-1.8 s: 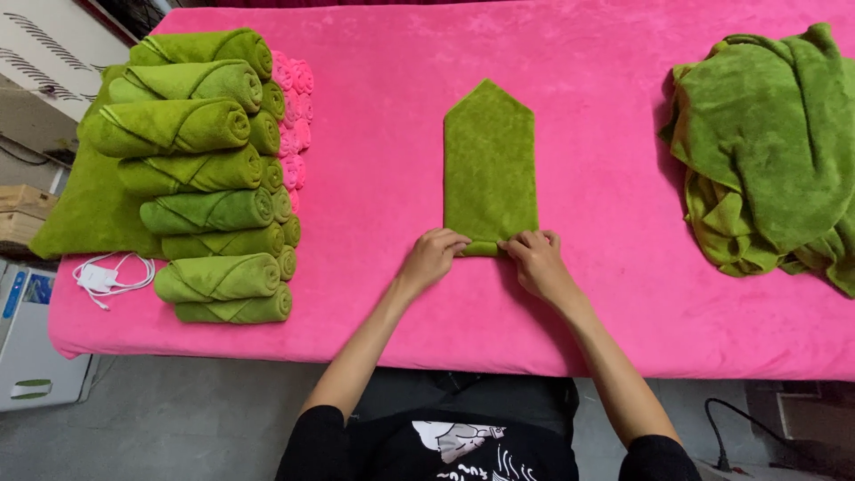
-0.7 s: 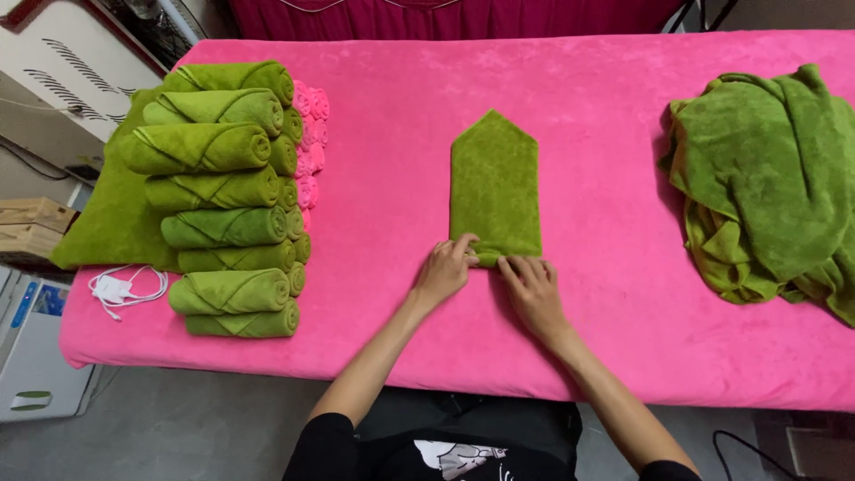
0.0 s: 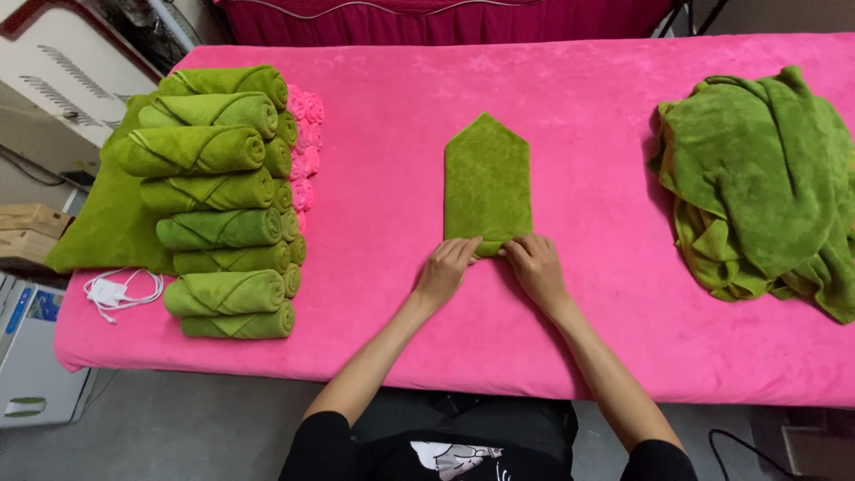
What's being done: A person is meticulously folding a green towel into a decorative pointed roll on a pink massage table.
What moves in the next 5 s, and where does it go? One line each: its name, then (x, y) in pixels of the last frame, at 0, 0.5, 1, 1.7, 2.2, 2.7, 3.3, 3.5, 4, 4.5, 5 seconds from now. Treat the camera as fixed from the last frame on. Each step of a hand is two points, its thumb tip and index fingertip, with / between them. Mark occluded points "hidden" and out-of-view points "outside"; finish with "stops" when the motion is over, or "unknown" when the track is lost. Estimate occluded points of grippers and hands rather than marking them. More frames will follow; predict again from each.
left hand: (474, 256)/(480, 240) (480, 265)/(480, 244) (482, 263)/(482, 240) (470, 279)/(479, 256) (473, 285)/(480, 253) (475, 276)/(482, 251) (468, 277)/(473, 255) (467, 267)/(471, 244) (473, 262)/(483, 244) (473, 241)/(480, 228) (474, 238)/(483, 226)
right hand: (505, 249)/(504, 245) (526, 250)/(528, 234) (528, 247)/(524, 243) (526, 277)/(522, 268) (525, 277)/(514, 269) (513, 275)/(509, 269) (518, 276)/(514, 262) (529, 260)/(524, 255) (519, 265)/(511, 250) (517, 241)/(510, 240) (507, 244)/(505, 230)

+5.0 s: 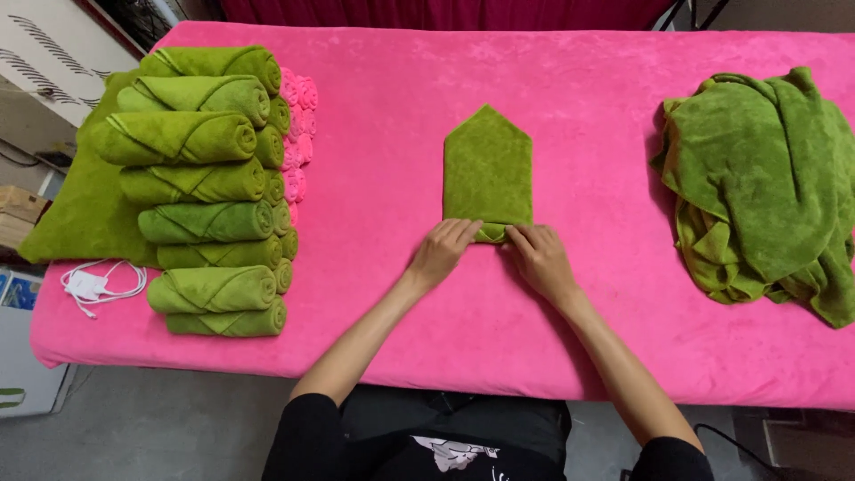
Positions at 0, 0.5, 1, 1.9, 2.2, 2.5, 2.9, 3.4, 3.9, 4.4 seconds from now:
green towel: (486, 179) (487, 174) (490, 163) (487, 161) (484, 155) (482, 151) (481, 149) (478, 147) stops
left hand: (472, 236)/(481, 224) (471, 217)/(480, 200) (475, 197)/(486, 177) (465, 186)/(468, 176) (466, 176)/(476, 165) (470, 203)/(467, 167) (464, 177)/(451, 149) (459, 165)/(450, 148) (449, 155)/(438, 147) (451, 153)/(435, 136)
right hand: (506, 243)/(504, 229) (512, 223)/(507, 216) (511, 196)/(503, 191) (507, 188)/(504, 188) (504, 173)/(499, 167) (487, 192)/(497, 170) (494, 167)/(497, 162) (491, 158)/(493, 158) (461, 173)/(469, 150) (487, 166)/(495, 152)

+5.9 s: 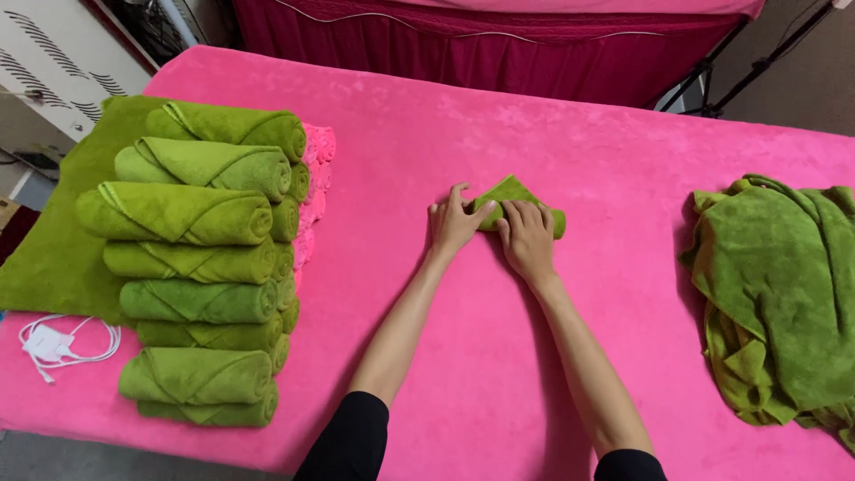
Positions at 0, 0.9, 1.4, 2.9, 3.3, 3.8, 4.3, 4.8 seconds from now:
green towel: (516, 212) (524, 196) (532, 237) (496, 339) (490, 338) (492, 336) (495, 336) (501, 338)
left hand: (496, 203)/(469, 183) (472, 193)/(460, 181) (527, 254)/(546, 215) (494, 344)/(495, 336) (492, 334)/(488, 336) (489, 336)/(500, 322) (501, 328)/(529, 306) (500, 328)/(546, 288)
right hand: (499, 217)/(504, 201) (517, 170)/(524, 177) (592, 246)/(570, 238) (497, 345)/(505, 341) (495, 348)/(500, 325) (507, 340)/(504, 330) (515, 326)/(513, 320) (515, 327)/(514, 317)

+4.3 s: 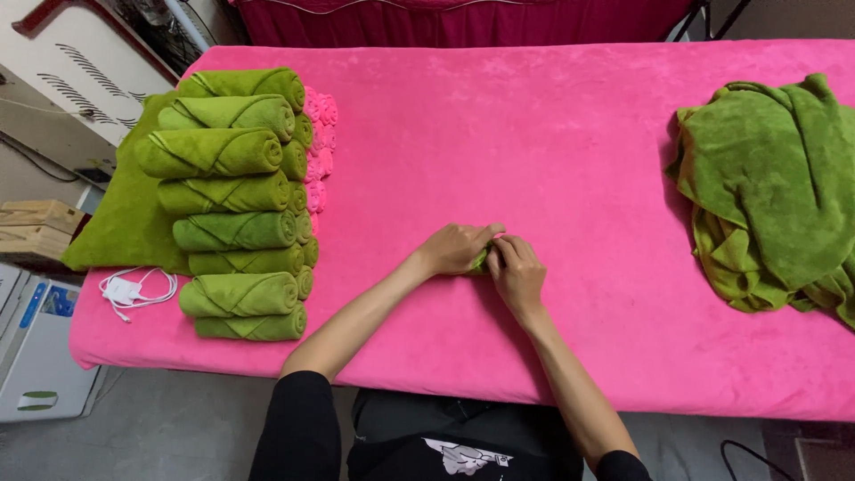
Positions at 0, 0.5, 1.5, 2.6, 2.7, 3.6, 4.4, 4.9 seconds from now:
green towel: (480, 258) (482, 256) (486, 254) (483, 261) (483, 258) (477, 239) stops
left hand: (485, 250)/(505, 226) (481, 247)/(513, 201) (479, 268)/(495, 245) (494, 289)/(508, 250) (490, 291)/(502, 245) (477, 258)/(494, 221) (484, 273)/(497, 223) (485, 258)/(499, 231)
right hand: (496, 247)/(495, 242) (496, 248)/(494, 239) (510, 247)/(518, 226) (551, 283)/(553, 267) (549, 285)/(552, 268) (520, 220)/(525, 207) (527, 226)/(539, 204) (555, 210)/(545, 200)

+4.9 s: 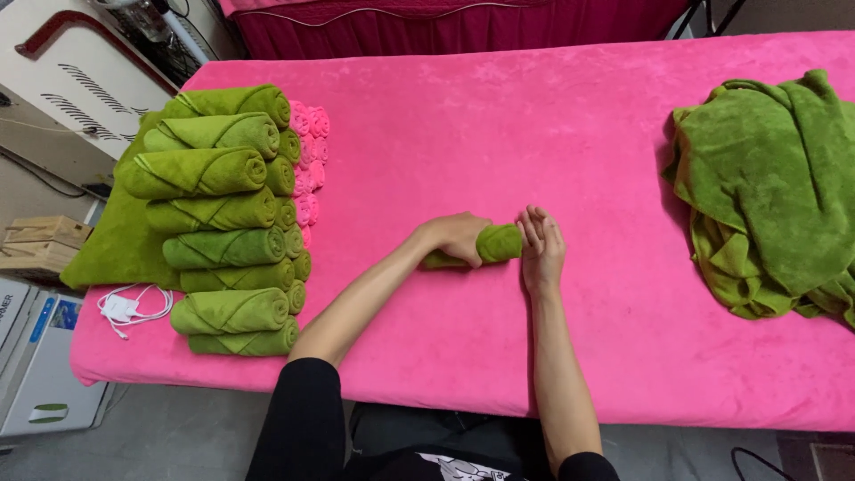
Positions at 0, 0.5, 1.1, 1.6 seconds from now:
green towel: (474, 247) (463, 260) (468, 260) (471, 277)
left hand: (476, 270)/(491, 241) (475, 279)/(483, 260) stops
right hand: (548, 218)/(537, 208) (502, 229)/(494, 218) (578, 225)/(546, 205) (562, 235)/(528, 213)

